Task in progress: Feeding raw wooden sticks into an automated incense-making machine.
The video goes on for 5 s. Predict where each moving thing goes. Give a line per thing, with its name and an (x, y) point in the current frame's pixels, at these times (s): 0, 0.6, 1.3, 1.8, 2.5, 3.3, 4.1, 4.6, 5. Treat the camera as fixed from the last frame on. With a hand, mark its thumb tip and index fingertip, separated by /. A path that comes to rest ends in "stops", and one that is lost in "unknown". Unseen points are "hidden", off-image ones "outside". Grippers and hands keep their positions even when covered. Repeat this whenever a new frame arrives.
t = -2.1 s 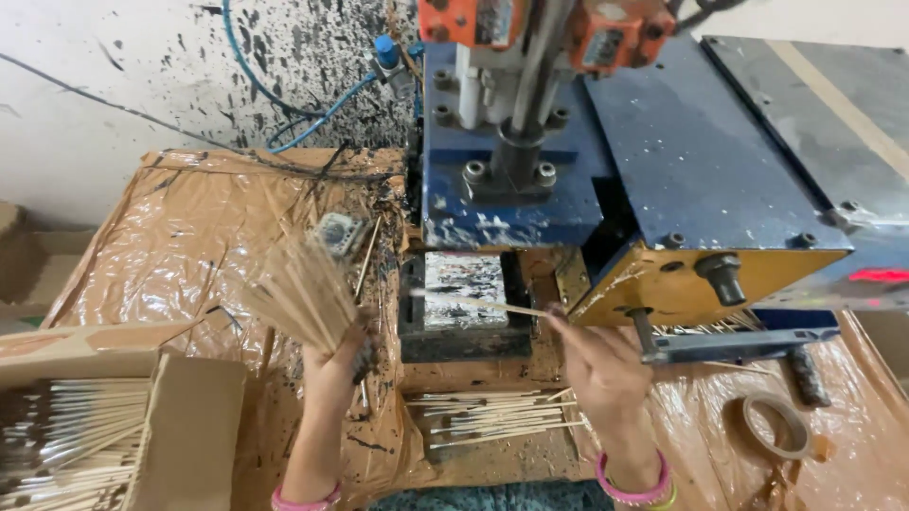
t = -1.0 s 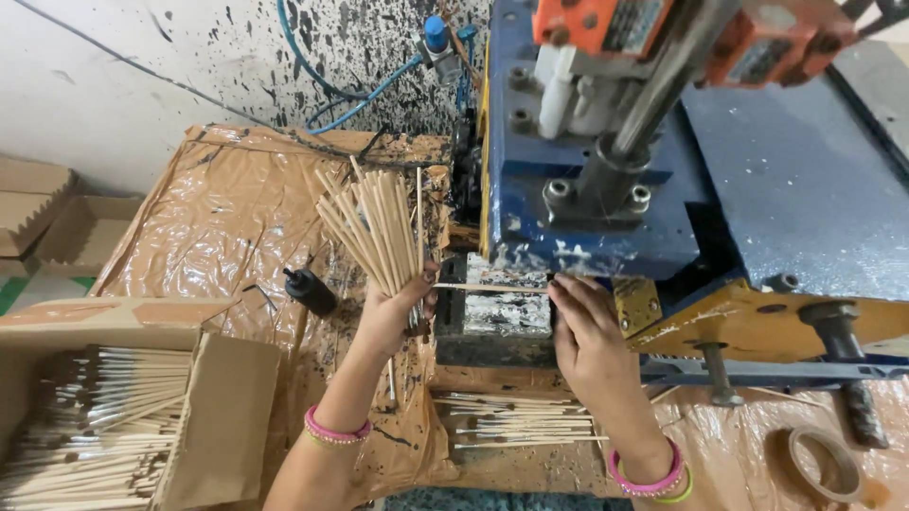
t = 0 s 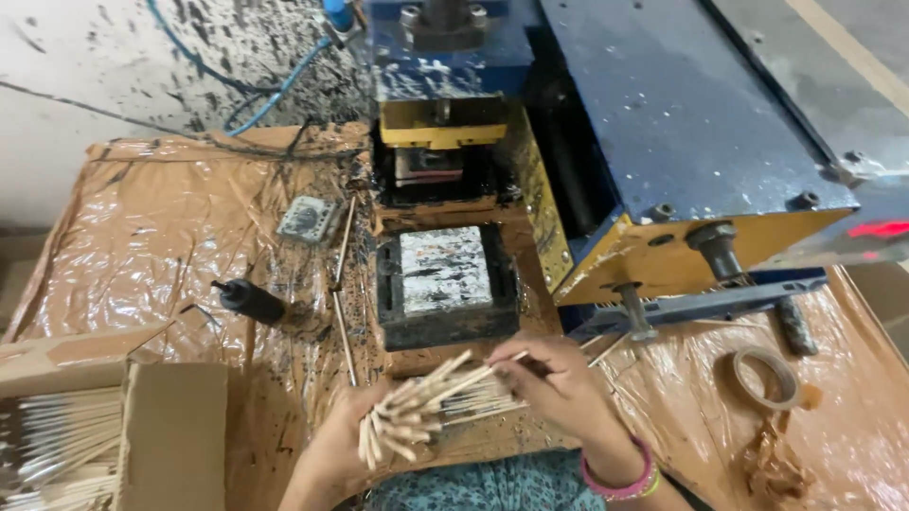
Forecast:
bundle of wooden sticks: (405, 416) (292, 233) (259, 375) (285, 237) (288, 234) (271, 234) (284, 251) (361, 353) (279, 215)
thin wooden stick: (480, 375) (420, 264) hidden hidden hidden hidden hidden hidden hidden
thin wooden stick: hidden hidden hidden (414, 281) (418, 260) hidden hidden hidden hidden
thin wooden stick: hidden hidden hidden hidden hidden (403, 279) (426, 271) hidden hidden
thin wooden stick: hidden hidden hidden hidden hidden hidden hidden (458, 367) (410, 253)
left hand: (406, 424)/(411, 388) (354, 266)/(358, 257) (335, 379)/(331, 356) (344, 286)/(349, 274) (349, 268)/(349, 246) (333, 284)/(335, 274) (343, 285)/(341, 262) (379, 385)/(386, 378) (346, 252)/(350, 244)
right hand: (510, 369)/(501, 350) (492, 281)/(480, 254) (629, 299)/(635, 290) (499, 295)/(476, 280) (495, 271)/(485, 260) (478, 296)/(461, 280) (526, 280)/(517, 271) (513, 353)/(503, 338) (489, 266)/(465, 242)

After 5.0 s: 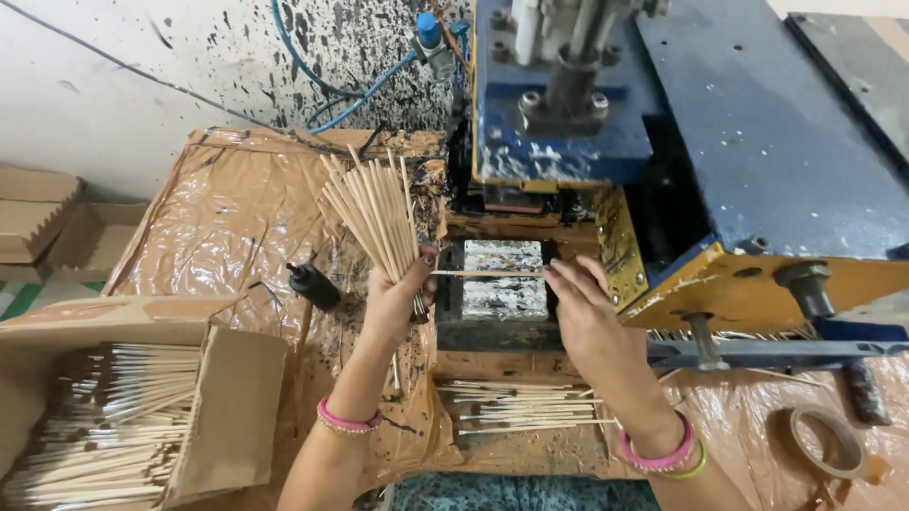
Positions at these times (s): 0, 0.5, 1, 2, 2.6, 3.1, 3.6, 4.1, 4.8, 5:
bundle of wooden sticks: (378, 220) (375, 228) (426, 388) (381, 232) (363, 404) (368, 219) (379, 232) (427, 380) (390, 221) (389, 217)
thin wooden stick: hidden hidden (504, 383) (488, 280) hidden hidden hidden hidden hidden hidden
thin wooden stick: hidden hidden hidden hidden hidden hidden hidden (504, 388) (496, 277) (496, 274)
left hand: (429, 263)/(433, 256) (424, 270)/(427, 258) (443, 406)/(451, 405) (424, 274)/(429, 274) (396, 398)/(401, 403) (416, 267)/(422, 265) (428, 273)/(436, 263) (431, 413)/(443, 398) (435, 266)/(444, 258) (436, 263)/(446, 259)
right hand: (563, 299)/(544, 273) (554, 291)/(550, 279) (623, 395)/(631, 375) (550, 292)/(547, 278) (603, 393)/(610, 364) (555, 298)/(530, 277) (559, 295)/(557, 282) (614, 391)/(615, 374) (565, 305)/(553, 276) (563, 295)/(559, 277)

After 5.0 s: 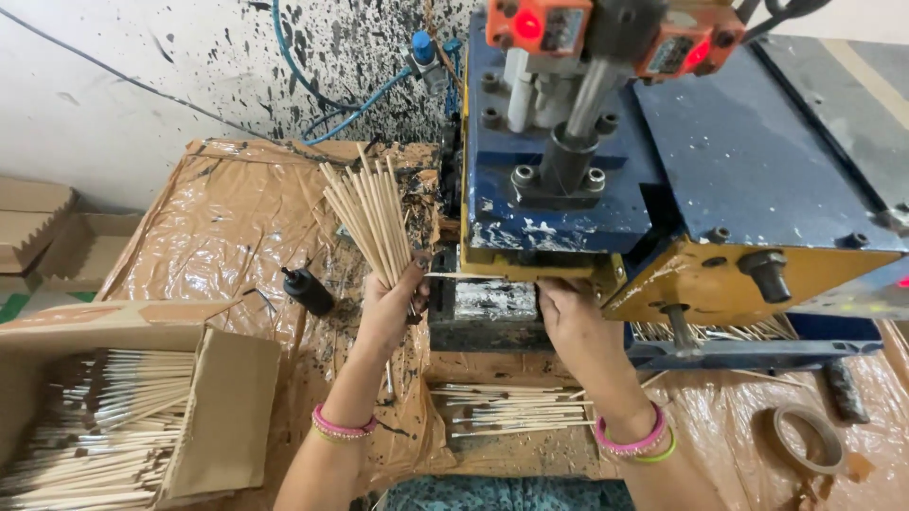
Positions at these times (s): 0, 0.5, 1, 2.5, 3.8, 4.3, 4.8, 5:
bundle of wooden sticks: (375, 224) (422, 394) (375, 223) (372, 280) (445, 416) (377, 231) (366, 240) (346, 316)
thin wooden stick: hidden (507, 373) (478, 272) hidden hidden hidden hidden hidden
thin wooden stick: hidden hidden hidden hidden (516, 393) (479, 279) (474, 279) hidden
left hand: (422, 267)/(431, 263) (435, 399)/(445, 395) (416, 270)/(422, 268) (406, 316)/(416, 311) (439, 404)/(445, 392) (419, 267)/(429, 264) (407, 276)/(419, 268) (383, 334)/(387, 312)
right hand: (544, 295)/(540, 279) (640, 387)/(650, 356) (551, 291)/(527, 267) (541, 332)/(531, 318) (563, 388)/(561, 356) (547, 301)/(537, 275) (550, 302)/(539, 288) (672, 356)/(670, 351)

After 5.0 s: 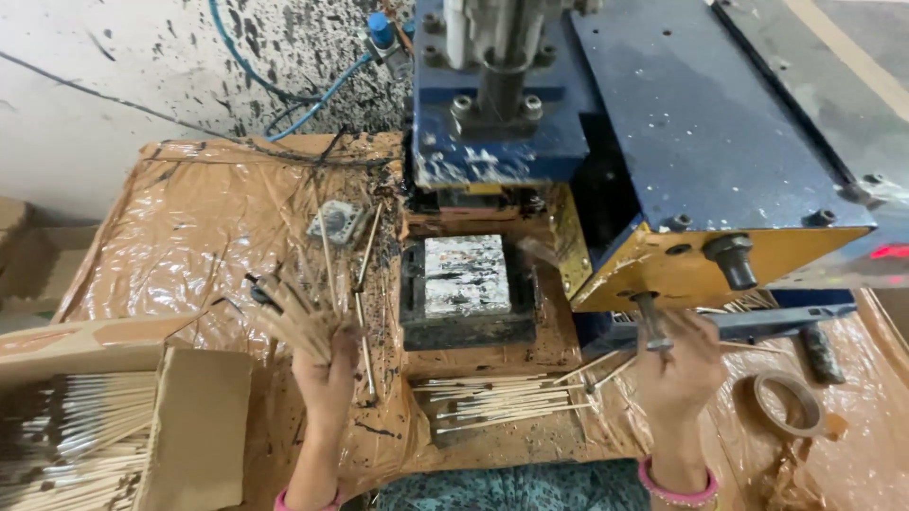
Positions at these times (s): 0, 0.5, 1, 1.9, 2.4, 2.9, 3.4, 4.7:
bundle of wooden sticks: (303, 319) (326, 311) (326, 226) (416, 418) (312, 223) (310, 257) (443, 385) (239, 357)
thin wooden stick: hidden (442, 336) (435, 264) hidden hidden hidden hidden hidden
thin wooden stick: hidden hidden hidden (479, 378) (422, 265) (440, 286) hidden hidden
left hand: (346, 332)/(347, 309) (375, 337)/(384, 333) (374, 258)/(388, 251) (419, 402)/(416, 385) (359, 256)/(375, 253) (359, 281)/(369, 267) (426, 386)/(432, 373) (314, 364)/(317, 353)
right hand: (641, 320)/(639, 316) (514, 331)/(504, 323) (503, 279)/(494, 254) (525, 368)/(521, 343) (498, 280)/(474, 255) (527, 297)/(517, 283) (545, 359)/(538, 340) (639, 309)/(637, 294)

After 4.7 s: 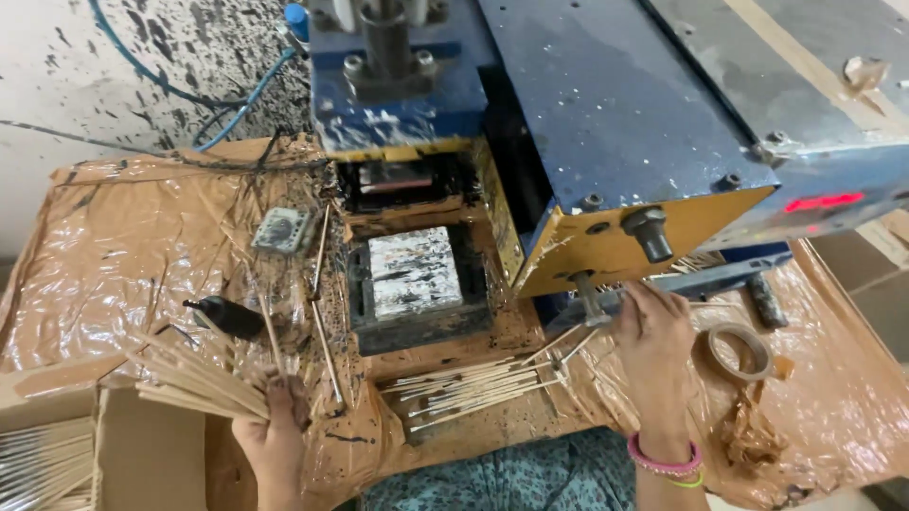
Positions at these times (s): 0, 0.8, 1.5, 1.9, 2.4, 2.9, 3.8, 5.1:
bundle of wooden sticks: (213, 380) (302, 220) (251, 426) (328, 350) (291, 241) (259, 318) (326, 238) (316, 322)
thin wooden stick: hidden hidden hidden (449, 350) (411, 272) (508, 281) hidden hidden
left hand: (293, 382)/(294, 370) (350, 256)/(365, 251) (289, 425)/(289, 412) (368, 365)/(376, 356) (347, 268)/(361, 260) (315, 323)/(322, 307) (370, 279)/(365, 290) (356, 346)/(369, 337)
right hand: (616, 303)/(613, 289) (487, 271)/(470, 248) (634, 306)/(628, 290) (489, 338)/(481, 328) (479, 287)/(466, 261) (574, 307)/(568, 292) (514, 296)/(491, 269) (470, 350)/(458, 318)

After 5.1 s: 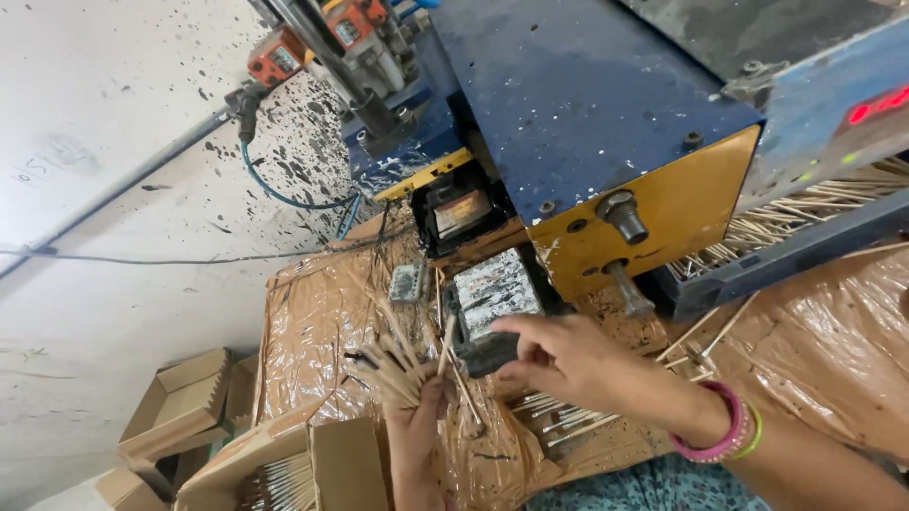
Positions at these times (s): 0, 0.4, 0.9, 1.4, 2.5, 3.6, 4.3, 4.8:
bundle of wooden sticks: (395, 369) (428, 473) (423, 438) (382, 313) (398, 454) hidden (397, 446) (367, 304)
thin wooden stick: hidden hidden (508, 406) (475, 307) hidden hidden hidden hidden
left hand: (433, 381)/(442, 372) (450, 440)/(450, 425) (461, 429)/(470, 435) (424, 320)/(426, 324) (440, 415)/(439, 394) (432, 320)/(433, 329) (438, 434)/(440, 422) (415, 322)/(421, 332)
right hand: (502, 371)/(489, 343) (545, 444)/(532, 426) (547, 390)/(541, 384) (554, 308)/(523, 282) (633, 305)/(623, 292) (550, 298)/(532, 274) (667, 300)/(670, 276) (558, 293)/(504, 285)

